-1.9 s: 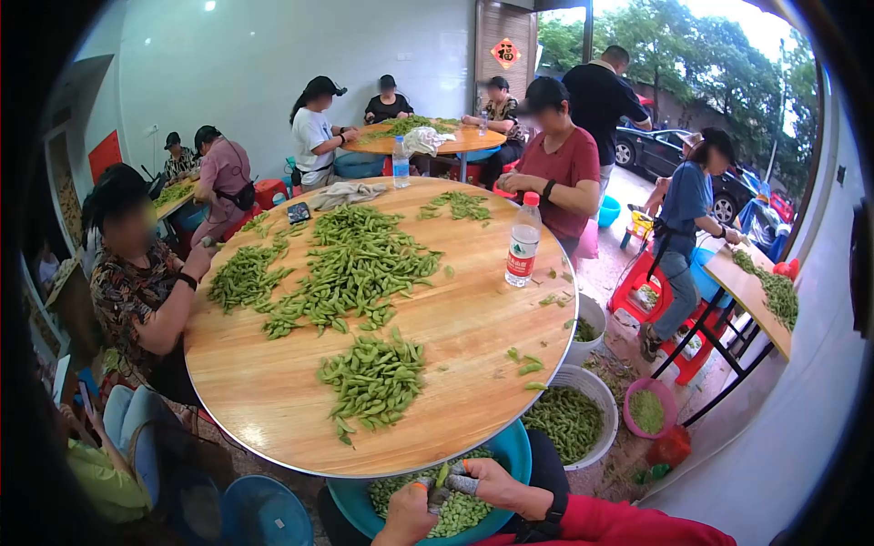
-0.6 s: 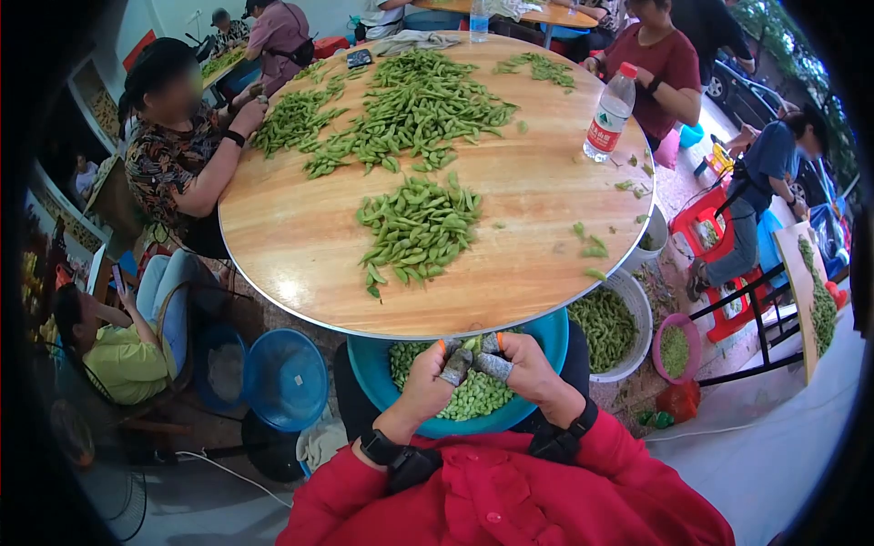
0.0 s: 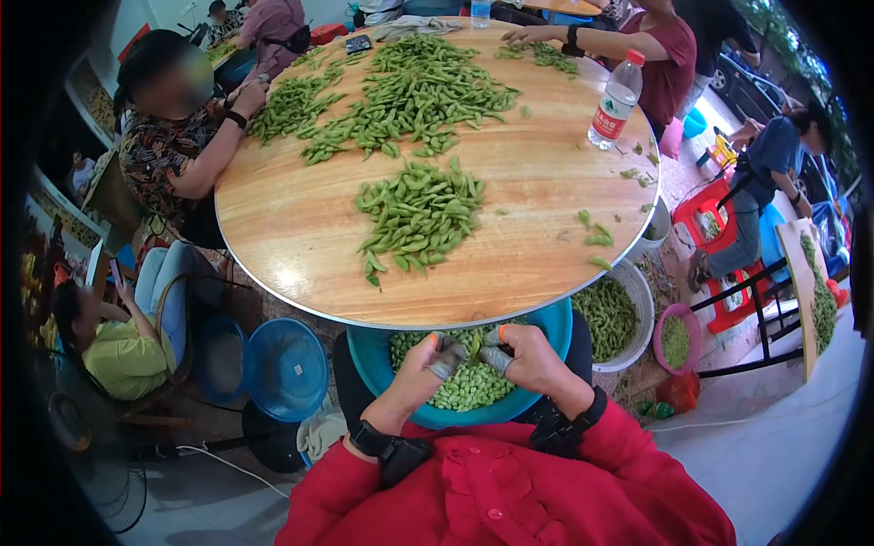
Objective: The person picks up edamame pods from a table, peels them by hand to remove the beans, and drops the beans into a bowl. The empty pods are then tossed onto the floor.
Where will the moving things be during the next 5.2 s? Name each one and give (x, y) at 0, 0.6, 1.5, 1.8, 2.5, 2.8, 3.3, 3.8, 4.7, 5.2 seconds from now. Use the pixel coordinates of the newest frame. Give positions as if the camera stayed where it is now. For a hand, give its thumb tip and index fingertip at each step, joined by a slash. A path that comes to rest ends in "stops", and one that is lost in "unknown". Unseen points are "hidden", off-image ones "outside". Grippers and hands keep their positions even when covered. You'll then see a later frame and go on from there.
green edamame pod: (472, 343) (468, 360) hidden hidden hidden hidden hidden hidden hidden hidden
green edamame pod: hidden hidden (382, 245) (415, 277) (473, 325) (474, 328) (469, 336) (462, 341) (614, 319) hidden
left hand: (460, 356)/(460, 348) (461, 368)/(469, 362) (371, 253)/(370, 242) (422, 284)/(413, 273) (464, 343)/(455, 329) (468, 346)/(459, 334) (467, 353)/(459, 336) (451, 339)/(458, 331) (412, 326)/(416, 309) (351, 262)/(345, 253)
right hand: (489, 354)/(494, 352) (485, 371)/(489, 365) (558, 331)/(555, 324) (492, 313)/(485, 303) (481, 331)/(473, 336) (477, 340)/(473, 340) (474, 338)/(469, 336) (471, 345)/(471, 346) (612, 325)/(613, 318) (594, 337)/(591, 335)

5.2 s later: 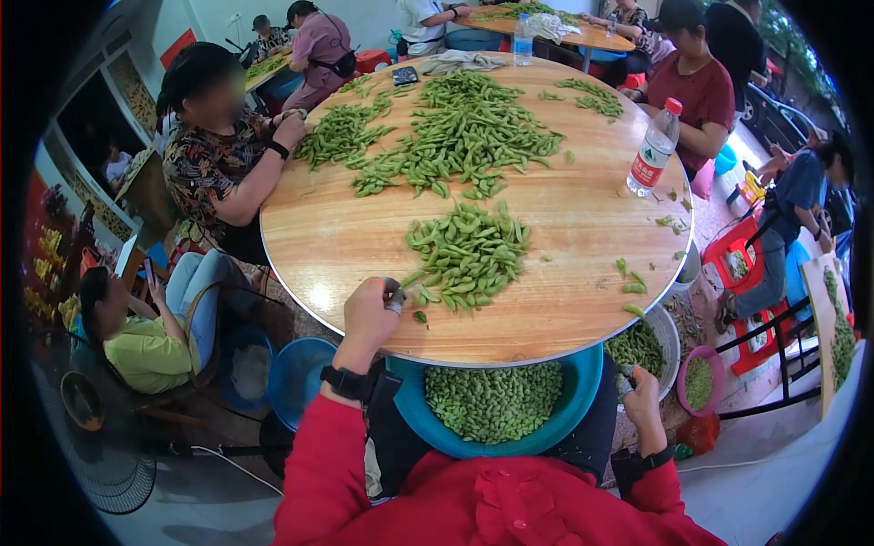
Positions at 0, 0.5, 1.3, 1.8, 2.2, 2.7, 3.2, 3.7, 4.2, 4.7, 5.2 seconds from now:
green edamame pod: (402, 293) (411, 277) (521, 358) (528, 363) (530, 369) (528, 372) (517, 373) (517, 369) (510, 374) (507, 374) (515, 374)
left hand: (401, 297)/(395, 288) (415, 279)/(408, 264) (515, 361)/(518, 344) (518, 372)/(518, 374) (518, 383)/(515, 371) (516, 385)/(521, 370) (517, 388)/(515, 367) (505, 376)/(509, 381) (499, 370)/(509, 383) (503, 379)/(509, 374) (498, 392)/(506, 382)
right hand: (622, 380)/(620, 378) (611, 382)/(609, 377) (519, 373)/(513, 354) (545, 365)/(541, 349) (547, 371)/(534, 375) (542, 369)/(530, 372) (531, 376)/(518, 378) (528, 371)/(516, 370) (524, 381)/(515, 380) (517, 390)/(518, 384) (526, 392)/(526, 385)

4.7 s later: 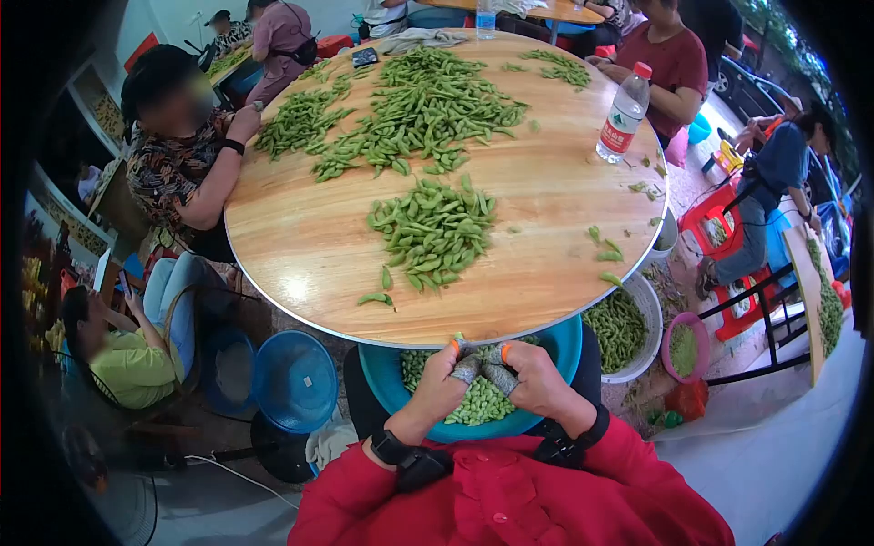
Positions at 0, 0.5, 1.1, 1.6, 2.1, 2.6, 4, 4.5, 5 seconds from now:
green edamame pod: (479, 354) (488, 352) (490, 366) (482, 377) (479, 379) (482, 374) hidden hidden hidden
green edamame pod: (386, 277) (386, 277) (386, 277) (386, 277) (386, 277) (386, 277) (384, 274) (490, 357) (489, 356)
left hand: (476, 358)/(482, 353) (473, 373)/(481, 361) (480, 375)/(489, 367) (475, 378)/(484, 369) (469, 381)/(486, 369) (479, 379)/(482, 363) (392, 283)/(385, 274) (482, 369)/(480, 350) (485, 376)/(486, 358)
right hand: (491, 369)/(491, 363) (501, 371)/(501, 363) (500, 365)/(501, 368) (493, 376)/(494, 376) (494, 379)/(497, 378) (494, 375)/(501, 378) (568, 350)/(563, 343) (499, 357)/(492, 360) (496, 357)/(488, 361)

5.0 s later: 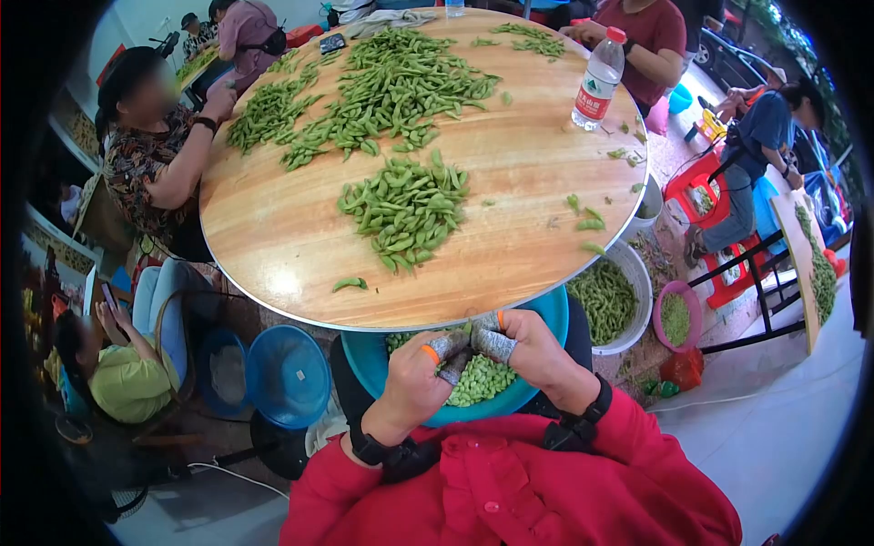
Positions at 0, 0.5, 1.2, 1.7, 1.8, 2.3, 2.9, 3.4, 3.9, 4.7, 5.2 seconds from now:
green edamame pod: (467, 334) (472, 331) (472, 333) (465, 347) (463, 352) (574, 313) hidden hidden hidden hidden hidden
curved green edamame pod: (350, 283) (350, 283) (350, 283) (350, 283) (350, 283) (350, 283) (417, 298) (614, 286) hidden hidden hidden
green edamame pod: hidden hidden hidden hidden hidden hidden hidden (387, 264) (441, 323) (473, 339) (469, 343)
left hand: (464, 356)/(463, 337) (472, 357)/(470, 339) (467, 355)/(461, 341) (460, 351)/(462, 344) (461, 358)/(460, 349) (418, 341)/(409, 322) (420, 306)/(421, 299) (394, 268)/(375, 265) (431, 324)/(428, 309) (457, 362)/(455, 346) (456, 360)/(454, 350)
right hand: (474, 336)/(466, 339) (482, 337)/(475, 345) (479, 339)/(466, 339) (482, 358)/(478, 348) (483, 361)/(477, 352) (573, 320)/(570, 312) (496, 340)/(487, 321) (622, 287)/(615, 281) (475, 330)/(462, 323) (484, 339)/(477, 345) (473, 343)/(471, 349)

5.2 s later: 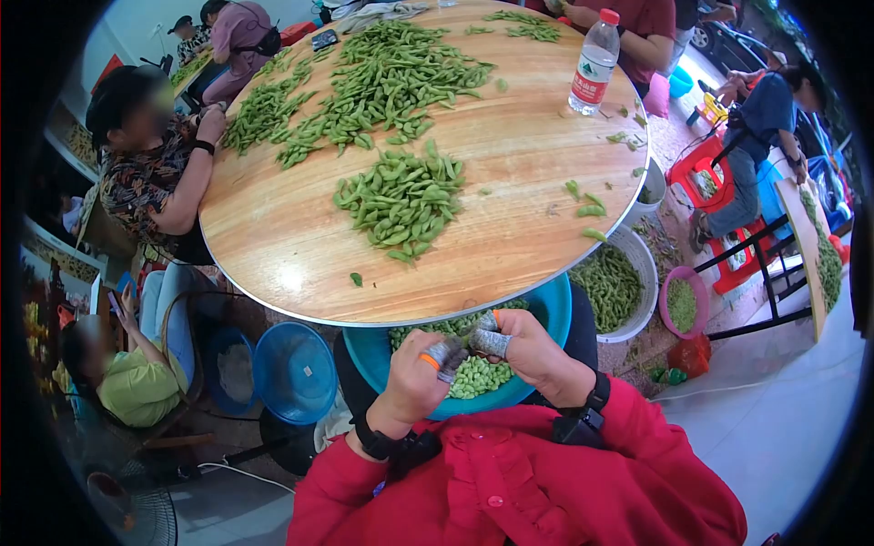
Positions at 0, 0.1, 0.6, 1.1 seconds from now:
green edamame pod: (467, 336) (463, 338) (454, 348) (607, 282)
left hand: (454, 353)/(451, 344) (457, 348)/(449, 335) (452, 349)/(458, 340) (449, 378)/(460, 358)
right hand: (471, 336)/(469, 342) (472, 336)/(467, 340) (471, 360)/(474, 352) (601, 293)/(600, 288)

